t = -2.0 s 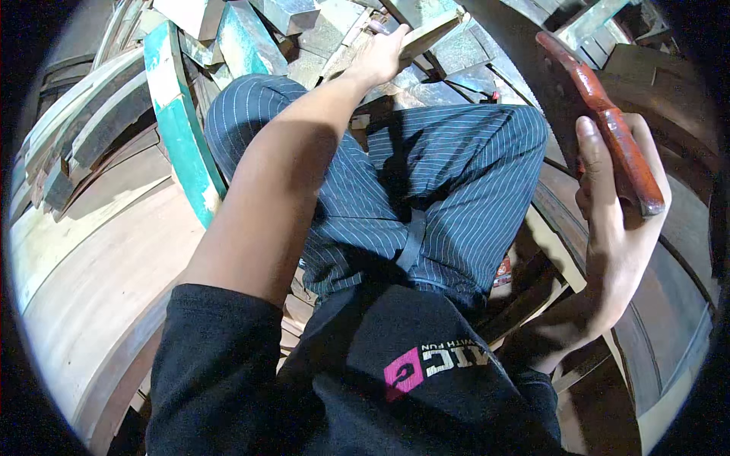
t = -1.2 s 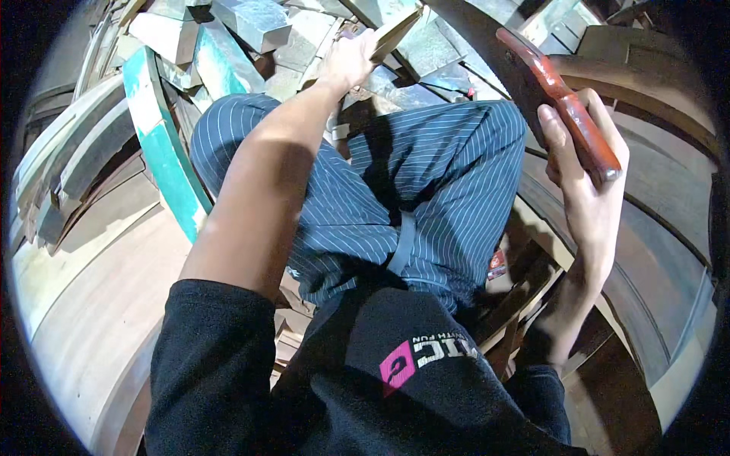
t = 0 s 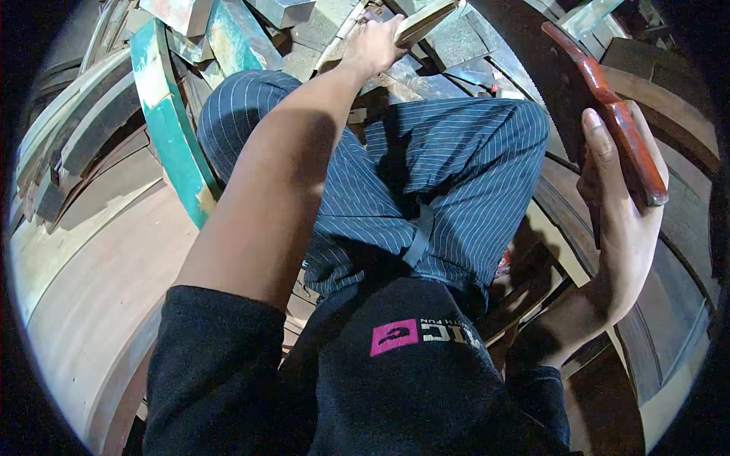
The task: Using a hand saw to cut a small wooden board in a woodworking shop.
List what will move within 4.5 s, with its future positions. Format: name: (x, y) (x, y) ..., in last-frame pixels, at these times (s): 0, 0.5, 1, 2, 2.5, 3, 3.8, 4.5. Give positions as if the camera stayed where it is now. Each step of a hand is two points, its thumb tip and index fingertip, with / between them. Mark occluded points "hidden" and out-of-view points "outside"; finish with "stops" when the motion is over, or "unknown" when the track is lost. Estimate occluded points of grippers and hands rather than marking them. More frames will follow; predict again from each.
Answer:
hand saw with red-brown wooden handle: (561, 71) (558, 68) (558, 66) (562, 44) (557, 32) (537, 46) (535, 47) (527, 32)
left hand: (407, 44)/(401, 22) (406, 45)/(401, 21) (404, 44)/(400, 22) (406, 45)/(402, 19) (403, 33)/(385, 11) (442, 75)/(440, 51) outside outside
right hand: (584, 114)/(587, 99) (583, 112)/(584, 101) (581, 112)/(583, 97) (586, 77)/(589, 63) (600, 95)/(598, 92) (565, 88)/(568, 96) (578, 97)/(571, 64) (573, 83)/(576, 81)

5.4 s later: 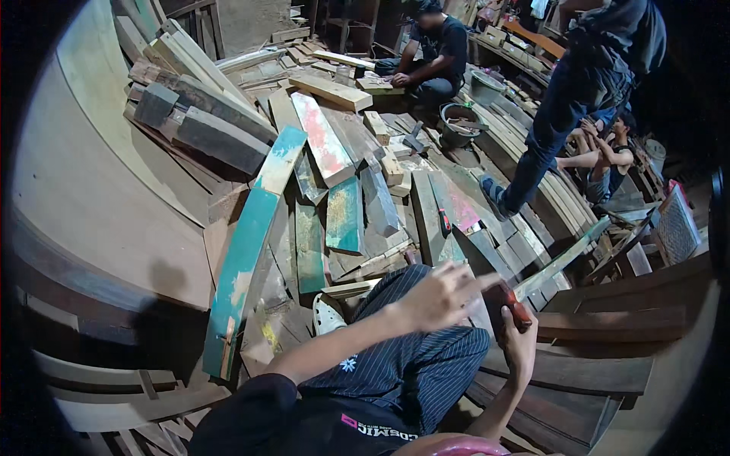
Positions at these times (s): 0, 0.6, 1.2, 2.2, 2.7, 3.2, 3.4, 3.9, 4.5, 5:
hand saw with red-brown wooden handle: (495, 290) (495, 287) (493, 285) (496, 289) (498, 308) (499, 299) stops
left hand: (476, 301)/(496, 269) (392, 272)/(394, 264) (363, 291)/(364, 284) (457, 278)/(463, 271) (509, 273)/(515, 268) (485, 271)/(492, 260) (487, 271)/(494, 262) (485, 270)/(490, 262) (482, 268)/(487, 262) (477, 269)/(485, 261)
right hand: (506, 306)/(506, 305) (507, 307)/(508, 317) (505, 304)/(506, 312) (494, 310)/(500, 306) (492, 325)/(497, 325) (494, 319)/(499, 329) (492, 321)/(498, 327) (492, 326)/(497, 336) (490, 327)/(495, 333) (488, 343)/(497, 332)

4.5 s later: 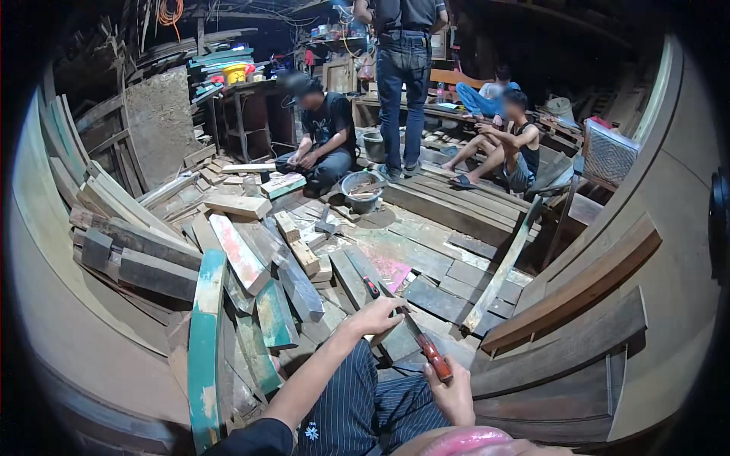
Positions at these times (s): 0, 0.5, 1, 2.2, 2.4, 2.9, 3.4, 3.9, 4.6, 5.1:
hand saw with red-brown wooden handle: (419, 335) (422, 335) (415, 317) (417, 338) stops
left hand: (404, 315)/(408, 307) (401, 317)/(407, 307) (397, 316)/(401, 305) (394, 303)/(396, 274) (386, 330)/(399, 312) (386, 323)/(393, 307) (397, 304)/(407, 291) (392, 301)/(399, 289) (396, 305)/(403, 295) (394, 306)/(400, 296)
right hand: (428, 364)/(439, 367) (433, 379)/(442, 365) (432, 340)/(445, 324) (431, 366)/(446, 356) stops

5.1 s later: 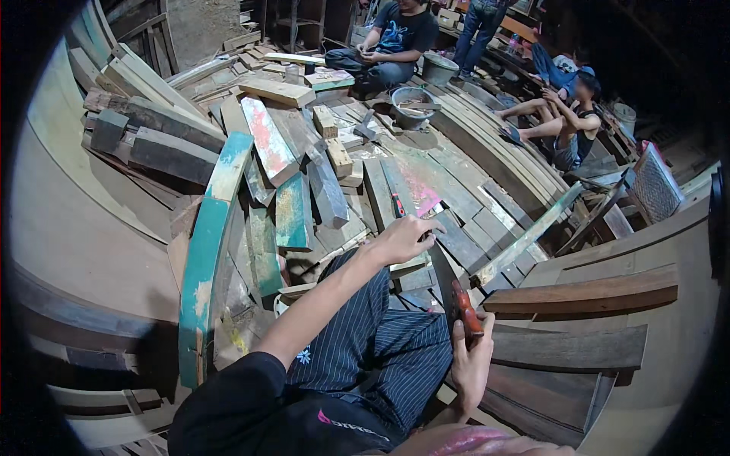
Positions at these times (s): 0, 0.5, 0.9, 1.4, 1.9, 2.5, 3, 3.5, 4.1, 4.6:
hand saw with red-brown wooden handle: (452, 283) (452, 282) (456, 274) (474, 274) (475, 264) (496, 255) (508, 254) (514, 231) (506, 224) (528, 236)
left hand: (431, 238)/(440, 229) (432, 233)/(440, 228) (425, 225)/(433, 220) (425, 231)/(431, 228) (421, 231)/(431, 227) (418, 226)/(427, 223) (415, 224)/(424, 221) (414, 221)/(421, 218) (415, 223)/(422, 219) (413, 221)/(420, 213)
right hand: (461, 318)/(472, 316) (461, 319)/(472, 315) (462, 315)/(474, 309) (486, 300)/(495, 296) (491, 291)/(498, 284) (497, 257)/(498, 255) (505, 245)/(502, 260) (506, 236)/(501, 251) (497, 237)/(503, 243) (519, 258)/(514, 253)

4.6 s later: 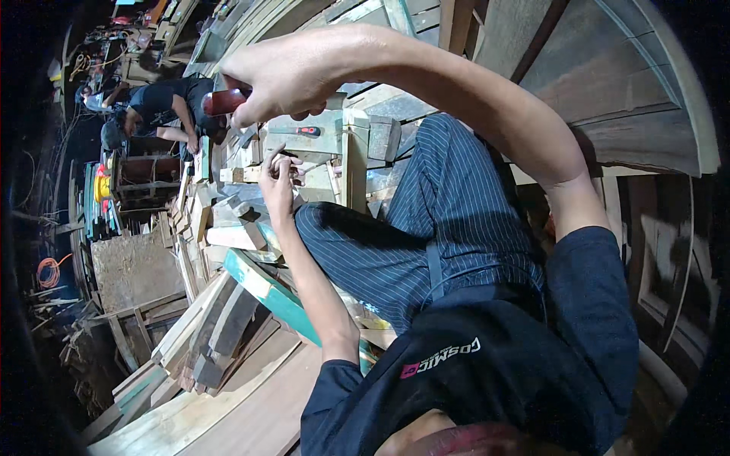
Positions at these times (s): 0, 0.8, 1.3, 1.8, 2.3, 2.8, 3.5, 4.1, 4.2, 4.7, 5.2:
hand saw with red-brown wooden handle: (230, 103) (231, 117) (232, 112) (237, 108) (248, 107) (275, 105) (285, 100) (284, 107) (282, 107) (282, 114) (305, 119)
right hand: (253, 120)/(267, 105) (259, 131)/(288, 120) (250, 136)/(271, 114) (262, 127)/(296, 121) (276, 124)/(309, 117) (283, 125)/(297, 100) (293, 111)/(300, 87) (306, 121)/(310, 86) (299, 122)/(298, 85) (305, 129)/(304, 89) (323, 134)/(327, 98)

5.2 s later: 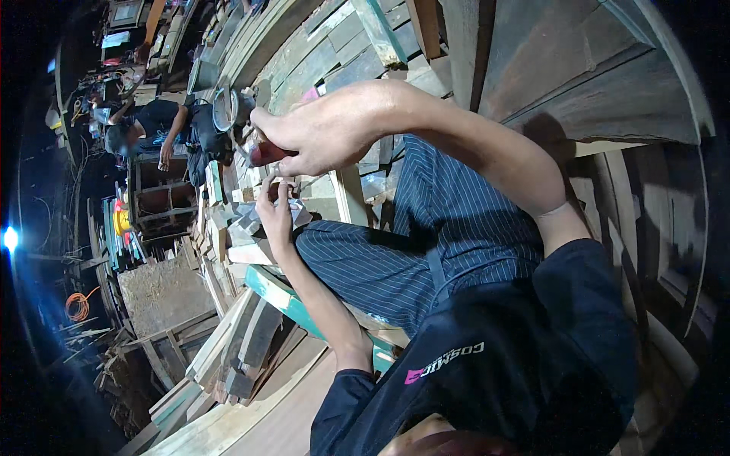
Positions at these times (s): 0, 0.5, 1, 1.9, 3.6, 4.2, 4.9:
hand saw with red-brown wooden handle: (267, 153) (293, 154) (323, 160) (344, 177) (342, 174) (334, 185) (340, 174)
left hand: (283, 180)/(281, 172) (287, 179)/(284, 167) (288, 177)/(281, 165) (264, 190)/(255, 186) (433, 277)/(441, 274) (424, 269)/(432, 266) (431, 271)/(439, 267)
right hand: (283, 165)/(287, 126) (315, 165)/(300, 134) (374, 168)/(366, 131) (398, 198)/(392, 156) (398, 197)/(399, 159) (389, 210)/(387, 167) (399, 202)/(391, 155)

